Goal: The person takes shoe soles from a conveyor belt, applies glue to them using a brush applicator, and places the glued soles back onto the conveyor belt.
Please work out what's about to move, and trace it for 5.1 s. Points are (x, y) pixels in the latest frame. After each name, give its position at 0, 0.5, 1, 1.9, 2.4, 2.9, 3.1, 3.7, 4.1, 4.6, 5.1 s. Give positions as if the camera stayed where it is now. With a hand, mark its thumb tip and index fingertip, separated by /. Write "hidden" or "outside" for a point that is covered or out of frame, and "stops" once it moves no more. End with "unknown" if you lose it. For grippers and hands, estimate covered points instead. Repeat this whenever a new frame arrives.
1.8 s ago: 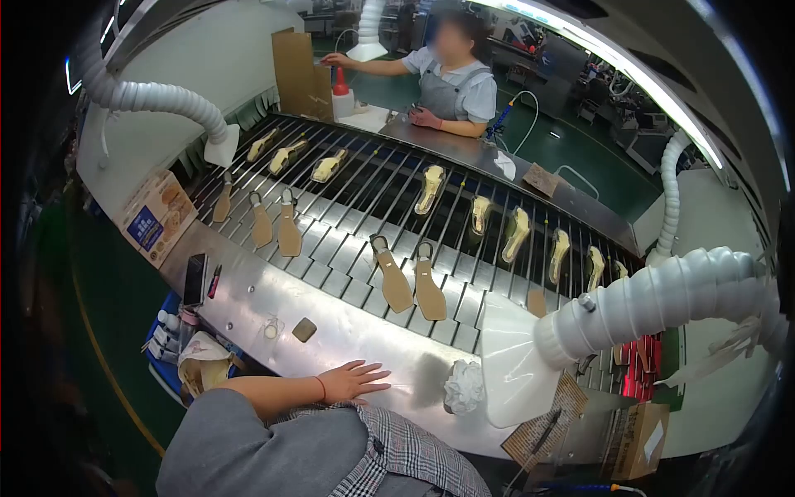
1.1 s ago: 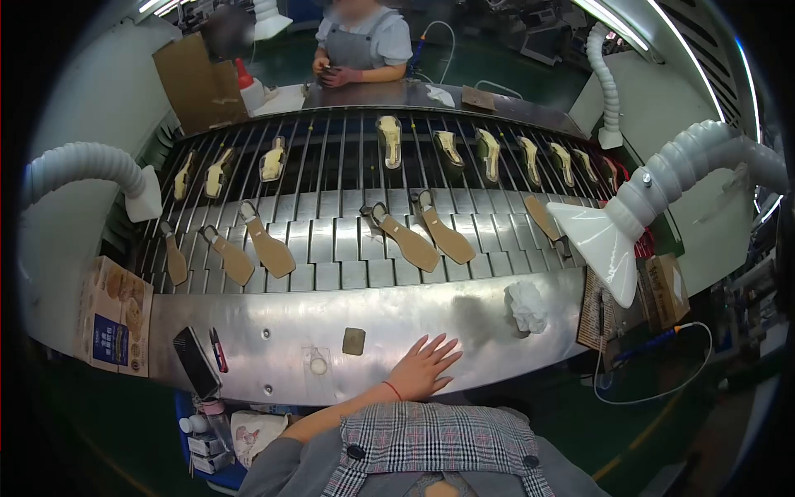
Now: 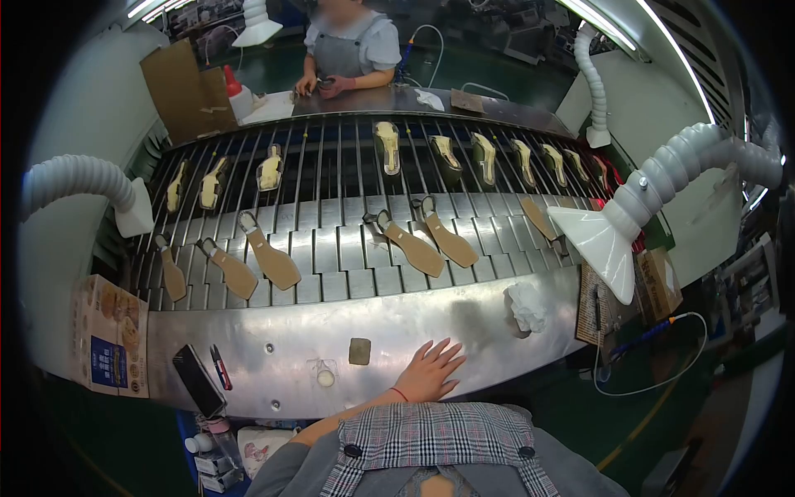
right hand: (599, 363)/(606, 345) (654, 333)/(661, 315) (696, 304)/(701, 287) (703, 302)/(709, 285) (705, 309)/(713, 291) (716, 314)/(725, 292) (658, 334)/(667, 299) (476, 424)/(472, 406) (473, 433)/(472, 411) (505, 419)/(518, 392) (591, 364)/(615, 363)

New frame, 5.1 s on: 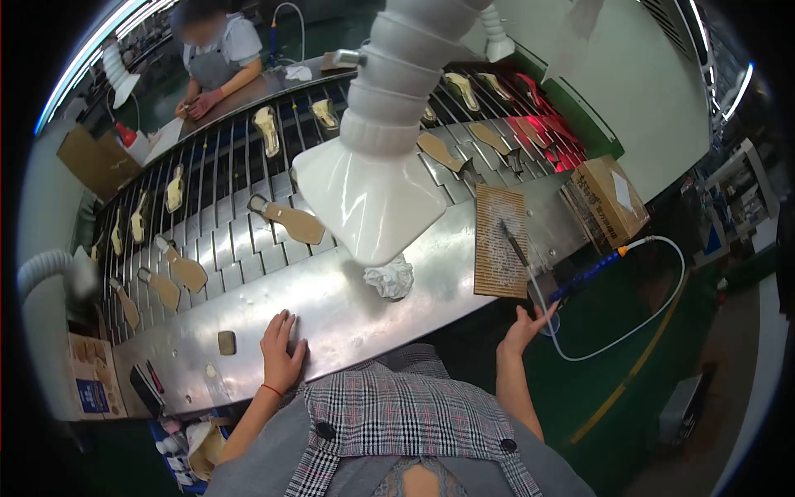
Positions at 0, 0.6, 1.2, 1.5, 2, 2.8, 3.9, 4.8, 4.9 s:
black glue brush with hose: (514, 245) (504, 245) (519, 304) (436, 302) (311, 273) (264, 324) (268, 334) (259, 333) (261, 315)
tan heeled shoe sole: hidden hidden (266, 251) (326, 304) (277, 270) (249, 261) (235, 276) (211, 296) (207, 298)
left hand: (302, 345)/(291, 317) (316, 193)/(315, 191) (251, 215)/(274, 201) (322, 266)/(349, 256) (268, 238)/(289, 215) (237, 233)/(251, 210) (227, 237)/(261, 228) (206, 252)/(252, 255) (204, 252)/(250, 256)
right hand: (519, 307)/(556, 302) (509, 240)/(505, 240) (536, 320)/(529, 310) (469, 306)/(452, 302) (306, 282)/(306, 268) (264, 330)/(248, 306) (263, 348)/(248, 330) (256, 346)/(241, 324) (258, 339)/(247, 318)

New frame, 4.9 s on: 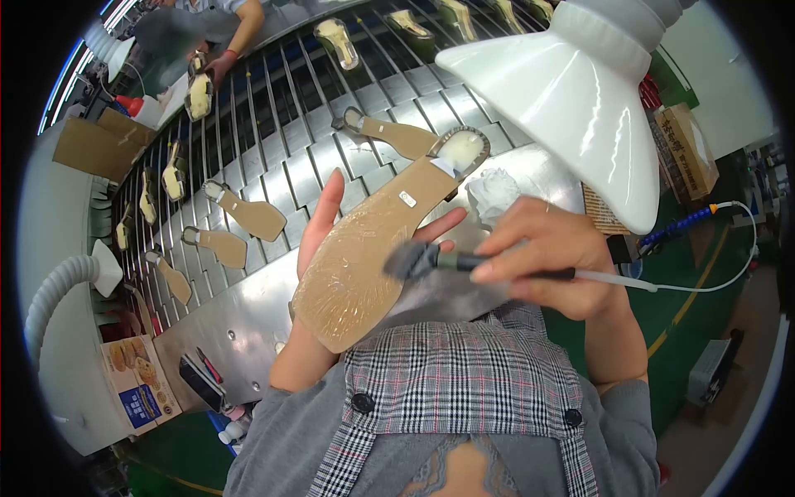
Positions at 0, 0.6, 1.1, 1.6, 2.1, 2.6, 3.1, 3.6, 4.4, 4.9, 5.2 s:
black glue brush with hose: (467, 262) (471, 290) (476, 285) (482, 258) (461, 236) (467, 225) (448, 272) (404, 322) (394, 324) (419, 352) (466, 321)
tan heeled shoe sole: (366, 251) (352, 260) (345, 273) (337, 276) (333, 281) (321, 279) (304, 261) (341, 188) (370, 235) (368, 242) (386, 252)
left hand: (334, 175)/(431, 175) (308, 187)/(410, 180) (297, 202)/(401, 193) (286, 211)/(382, 202) (282, 213)/(386, 205) (290, 222)/(364, 209) (303, 276)/(339, 239) (367, 282)/(370, 242) (359, 302)/(354, 262) (354, 316)/(342, 275) (360, 335)/(349, 297)
right hand: (514, 303)/(491, 273) (521, 323)/(493, 298) (515, 312)/(498, 277) (516, 295)/(498, 264) (498, 285)/(483, 257) (505, 259)/(487, 228) (491, 273)/(464, 258) (433, 341)/(414, 322) (433, 362)/(409, 338) (454, 386)/(432, 367) (495, 375)/(482, 352)

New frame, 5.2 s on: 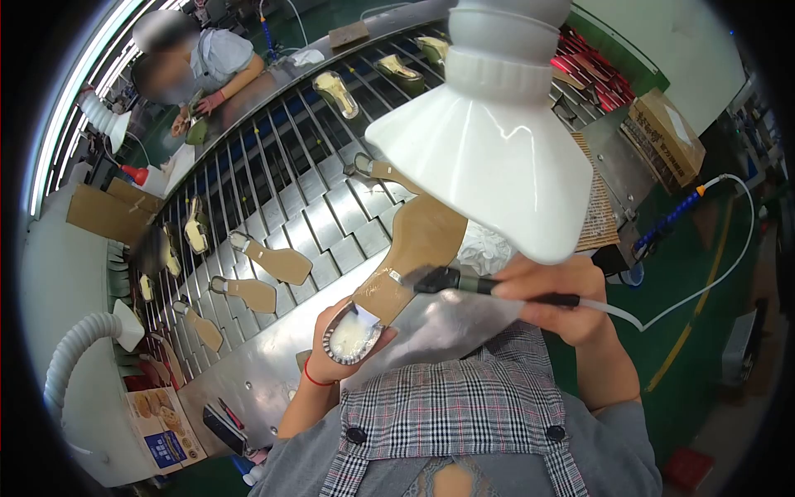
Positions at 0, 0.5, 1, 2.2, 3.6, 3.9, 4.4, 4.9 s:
black glue brush with hose: (484, 286) (574, 250) (600, 232) (578, 254) (497, 284) (448, 293) (394, 358) (389, 375)
tan heeled shoe sole: (410, 255) (482, 182) (467, 127) (467, 127) (325, 278) (325, 287) (327, 304) (314, 303)
tan heeled shoe sole: (391, 174) (402, 172) (408, 171) (373, 192) (370, 179) stops
left hand: (395, 336)/(381, 301) (428, 251)/(424, 231) (450, 159)/(447, 154) (375, 162)/(382, 153) (308, 226)/(331, 207) (315, 229)/(347, 212) (326, 248)/(349, 241) (305, 249)/(331, 237)
right hand: (520, 332)/(502, 307) (593, 270)/(585, 251) (613, 249)/(607, 233) (595, 260)/(582, 251) (540, 281)/(512, 271) (495, 314)/(473, 289) (432, 384)/(413, 363) (426, 398)/(403, 379)

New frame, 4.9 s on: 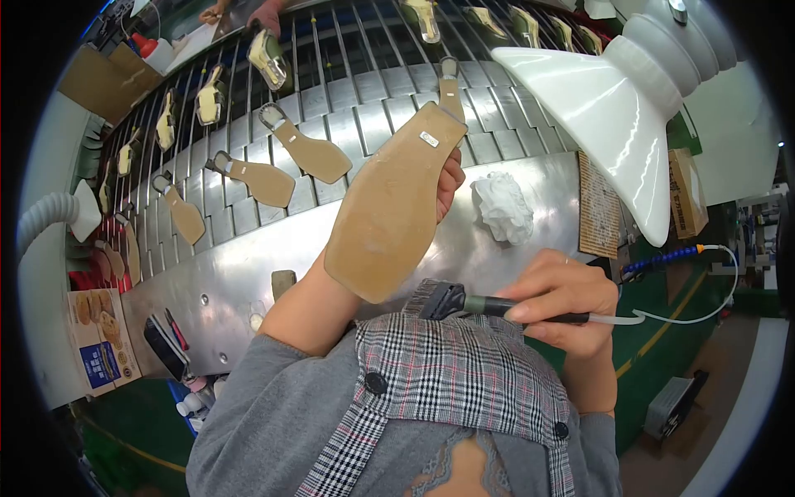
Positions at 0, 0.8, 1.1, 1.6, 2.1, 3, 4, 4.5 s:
black glue brush with hose: (489, 306) (455, 300) (451, 300) (432, 329) (430, 335) (389, 337) (575, 278) (583, 263)
tan heeled shoe sole: (393, 204) (396, 186) (412, 177) (414, 164) (396, 169) (382, 172) hidden hidden
left hand: (408, 138)/(442, 138) (399, 128)/(440, 131) (411, 124)/(444, 125) (409, 114)/(429, 114) (385, 115)/(409, 112) (343, 94)/(378, 97) (508, 93)/(504, 89) (506, 98)/(500, 92)
right hand: (523, 337)/(515, 312) (492, 327)/(483, 294) (468, 334)/(476, 305) (446, 358)/(455, 335) (451, 369)/(454, 349) (415, 365)/(412, 344) (596, 288)/(585, 280) (596, 268)/(590, 260)

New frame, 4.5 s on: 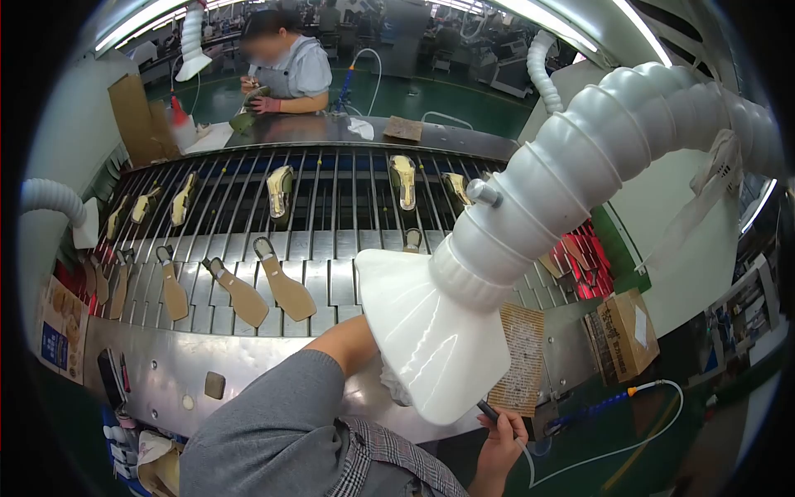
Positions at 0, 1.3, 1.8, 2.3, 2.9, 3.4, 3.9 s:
black glue brush with hose: (491, 413) (276, 409) (260, 424) (247, 436) (276, 409) (277, 413) (260, 438)
tan heeled shoe sole: (412, 245) (310, 354) (287, 344) (281, 345) (277, 351) (262, 360) (253, 370)
left hand: (451, 272)/(449, 265) (289, 327)/(323, 315) (259, 308)/(294, 292) (254, 300)/(297, 299) (258, 305)/(298, 311) (243, 309)/(299, 328) (231, 308)/(286, 334)
right hand: (502, 416)/(498, 410) (281, 433)/(281, 421) (273, 452)/(264, 435) (268, 458)/(257, 440) (281, 451)/(270, 429) (292, 443)/(283, 425) (280, 468)/(269, 447)

